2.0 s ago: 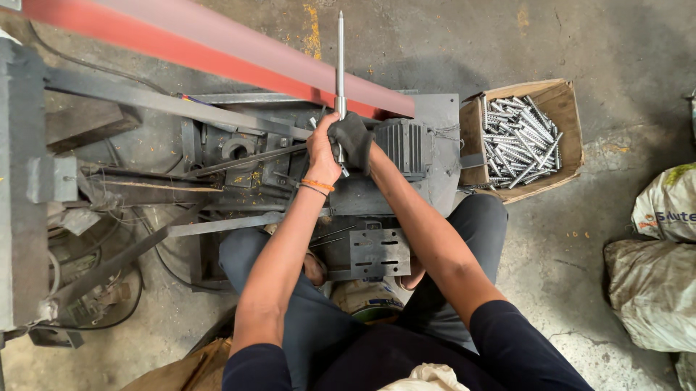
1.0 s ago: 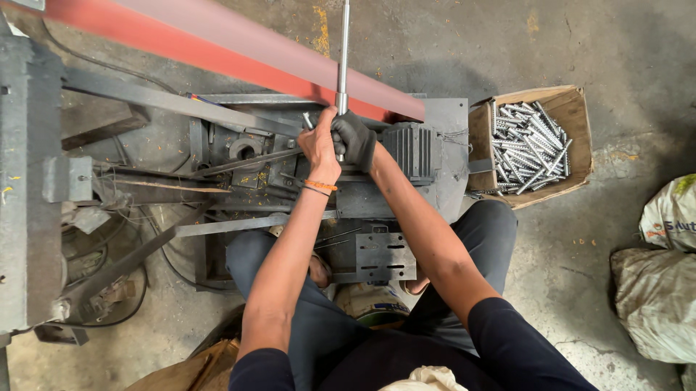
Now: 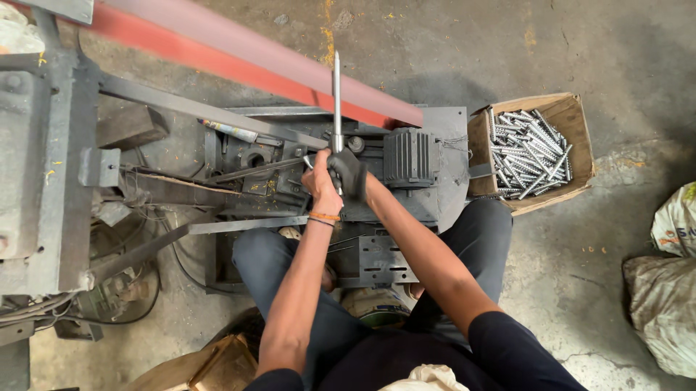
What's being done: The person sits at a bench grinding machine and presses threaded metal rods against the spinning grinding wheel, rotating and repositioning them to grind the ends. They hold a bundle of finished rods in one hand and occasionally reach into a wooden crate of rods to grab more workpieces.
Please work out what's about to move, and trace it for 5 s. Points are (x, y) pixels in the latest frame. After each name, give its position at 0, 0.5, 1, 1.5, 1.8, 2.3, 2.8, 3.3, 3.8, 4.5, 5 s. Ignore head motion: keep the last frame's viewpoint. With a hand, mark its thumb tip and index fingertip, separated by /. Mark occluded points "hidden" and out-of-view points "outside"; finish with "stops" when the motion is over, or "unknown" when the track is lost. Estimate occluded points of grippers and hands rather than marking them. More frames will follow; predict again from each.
steel holder rod with handle: (337, 141) (348, 160) (341, 152) (381, 180) (384, 196) (385, 210) (376, 165) (358, 158) (347, 125) (345, 117) (497, 153)
perforated metal tube: (337, 98) (349, 117) (326, 107) (354, 129) (302, 116) (312, 118) (369, 126) (354, 120) (347, 85) (337, 73) (525, 135)
perforated metal tube: (309, 164) (319, 182) (319, 175) (316, 171) (313, 168) (307, 161) (360, 198) (344, 200) (328, 165) (326, 158) (337, 199)
left hand: (325, 149)/(330, 160) (334, 168)/(338, 183) (327, 158)/(340, 172) (342, 163)/(333, 146) (300, 122)/(308, 103) (313, 119)/(333, 129) (378, 169)/(377, 186) (356, 170)/(358, 181) (344, 135)/(344, 147) (345, 124)/(340, 141) (330, 174)/(335, 175)
right hand: (321, 163)/(325, 170) (327, 197)/(327, 191) (329, 178)/(338, 186) (360, 198)/(380, 201) (395, 230)/(398, 224) (408, 235)/(397, 251) (365, 180)/(367, 190) (345, 179)/(345, 185) (330, 144)/(333, 152) (333, 140)/(340, 145) (481, 139)/(483, 151)

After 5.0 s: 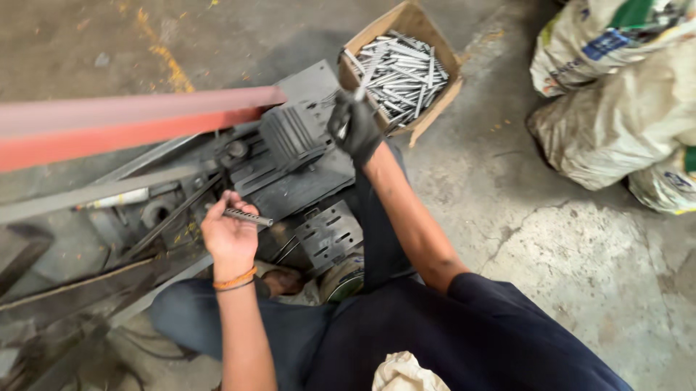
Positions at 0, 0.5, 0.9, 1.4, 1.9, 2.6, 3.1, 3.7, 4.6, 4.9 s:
steel holder rod with handle: (359, 95) (320, 165) (297, 198) (267, 159) (243, 153) (246, 159) (223, 151) (213, 138) (206, 125) (192, 126)
perforated metal tube: (241, 215) (211, 184) (173, 165) (227, 121) (214, 120) (219, 125) (196, 116) (187, 102) (180, 85) (166, 87)
left hand: (220, 196)/(226, 195) (165, 166)/(173, 161) (127, 153)/(141, 136) (277, 161)/(285, 161) (247, 163)/(261, 161) (250, 168)/(261, 166) (228, 161)/(237, 159) (217, 147)/(226, 148) (213, 133)/(219, 147) (198, 135)/(201, 151)
right hand: (339, 89)/(346, 100) (331, 185)/(334, 206) (324, 222)/(326, 216) (268, 182)/(279, 185) (243, 177)/(251, 178) (246, 181)/(251, 184) (222, 176)/(229, 179) (213, 178)/(212, 171) (201, 157)/(210, 159) (186, 160)/(196, 161)

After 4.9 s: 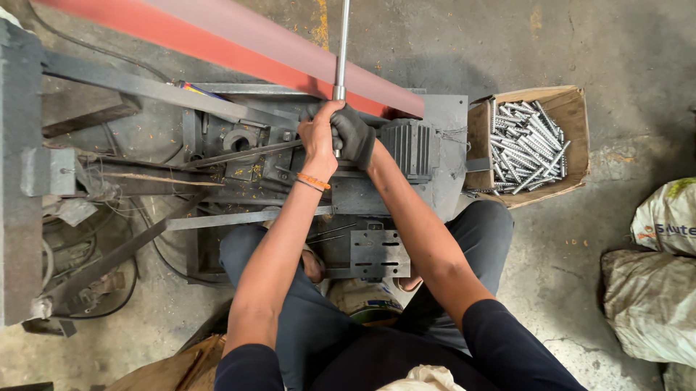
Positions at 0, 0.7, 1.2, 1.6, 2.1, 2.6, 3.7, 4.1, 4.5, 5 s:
steel holder rod with handle: (339, 91) (337, 118) (333, 144) (354, 164) (391, 202) (384, 205) (360, 151) (356, 149) (351, 137) (343, 100)
perforated metal tube: (343, 46) (337, 67) (330, 97) (339, 113) (307, 124) (305, 116) (357, 110) (355, 107) (349, 95) (343, 56)
left hand: (337, 100)/(329, 115) (328, 126)/(332, 132) (324, 153)/(331, 155) (340, 168)/(345, 170) (303, 130)/(313, 109) (303, 109)/(318, 105) (361, 160)/(367, 164) (354, 158)/(361, 162) (346, 146)/(355, 149) (341, 106)/(347, 110)
right hand: (318, 118)/(325, 124) (317, 161)/(317, 156) (316, 185)/(315, 177) (343, 196)/(343, 200) (401, 232)/(400, 219) (404, 239)/(394, 248) (345, 167)/(347, 172) (341, 163)/(343, 170) (335, 157)/(336, 165) (324, 125)/(326, 132)

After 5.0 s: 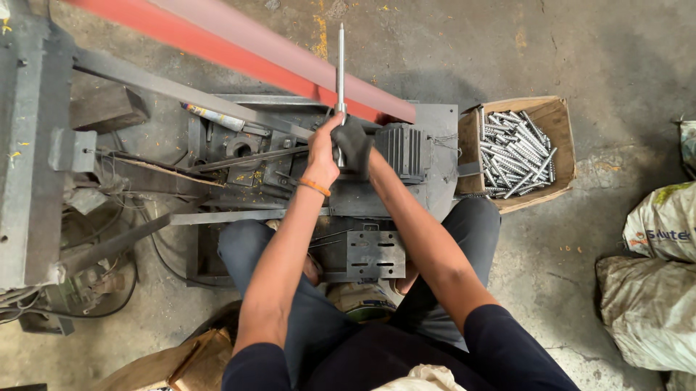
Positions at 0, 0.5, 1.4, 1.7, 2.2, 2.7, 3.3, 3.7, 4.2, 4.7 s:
steel holder rod with handle: (340, 108) (337, 104) (486, 161) hidden hidden hidden (477, 201) (478, 194) (498, 173) (495, 154)
perforated metal tube: (340, 67) (339, 57) (524, 149) hidden hidden hidden hidden hidden hidden hidden
left hand: (339, 113)/(345, 117) (331, 108)/(332, 118) (268, 204)/(264, 185) (170, 269)/(164, 246) outside (256, 251)/(255, 242) (332, 252)/(324, 245) (327, 253)/(317, 249) (329, 249)/(316, 244) (304, 245)/(290, 235)
right hand: (323, 129)/(324, 136) (319, 142)/(316, 132) (483, 136)/(483, 152) (487, 125)/(487, 137) (482, 111)/(477, 116) (518, 189)/(517, 190) (494, 168)/(504, 181) (498, 143)/(507, 155) (501, 146)/(499, 155) (478, 169)/(478, 160)

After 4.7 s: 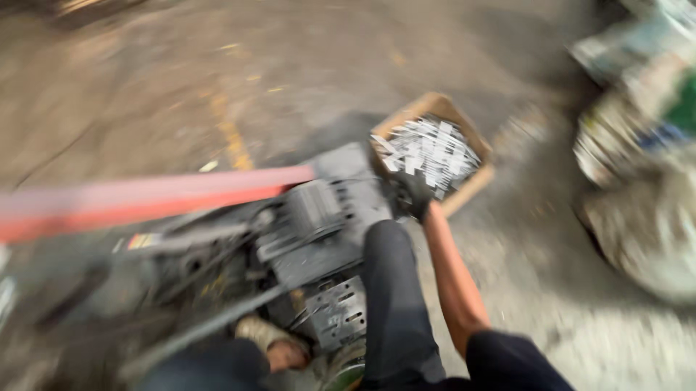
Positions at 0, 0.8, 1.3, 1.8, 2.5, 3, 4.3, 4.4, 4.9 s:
steel holder rod with handle: (401, 173) (361, 150) hidden hidden (360, 142) (363, 140) (359, 159) stops
left hand: (277, 332)/(267, 327) outside outside outside outside outside outside outside outside
right hand: (396, 191)/(392, 184) (342, 158)/(350, 168) (330, 158)/(347, 173) (335, 151)/(351, 165) (342, 147)/(354, 160) (345, 146)/(354, 158) (342, 169)/(351, 172) stops

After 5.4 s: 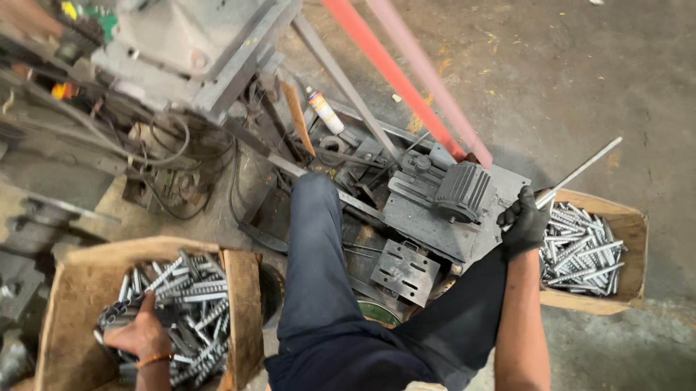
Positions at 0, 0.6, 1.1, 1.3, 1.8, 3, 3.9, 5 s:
steel holder rod with handle: (548, 195) (526, 190) (399, 231) (417, 236) (430, 242) (449, 182) (448, 185) (447, 174)
bunch of perforated metal tubes: (130, 315) (120, 307) (317, 150) (345, 147) (367, 147) (401, 183) (395, 182) (393, 182)
perforated metal tube: hidden hidden (334, 142) (363, 141) (391, 142) (458, 147) (458, 153) (457, 141)
left hand: (144, 290)/(118, 294) (125, 273)/(103, 284) (314, 125)/(316, 126) (347, 122)/(348, 126) (389, 130)/(380, 128) (413, 167)/(409, 170) (407, 166)/(402, 170) (404, 166)/(399, 169)
right hand: (524, 189)/(531, 197) (514, 197)/(497, 204) (409, 254)/(398, 262) (422, 260)/(410, 266) (432, 261)/(428, 271) (435, 189)/(439, 192) (433, 191)/(435, 200) (433, 181)/(433, 191)

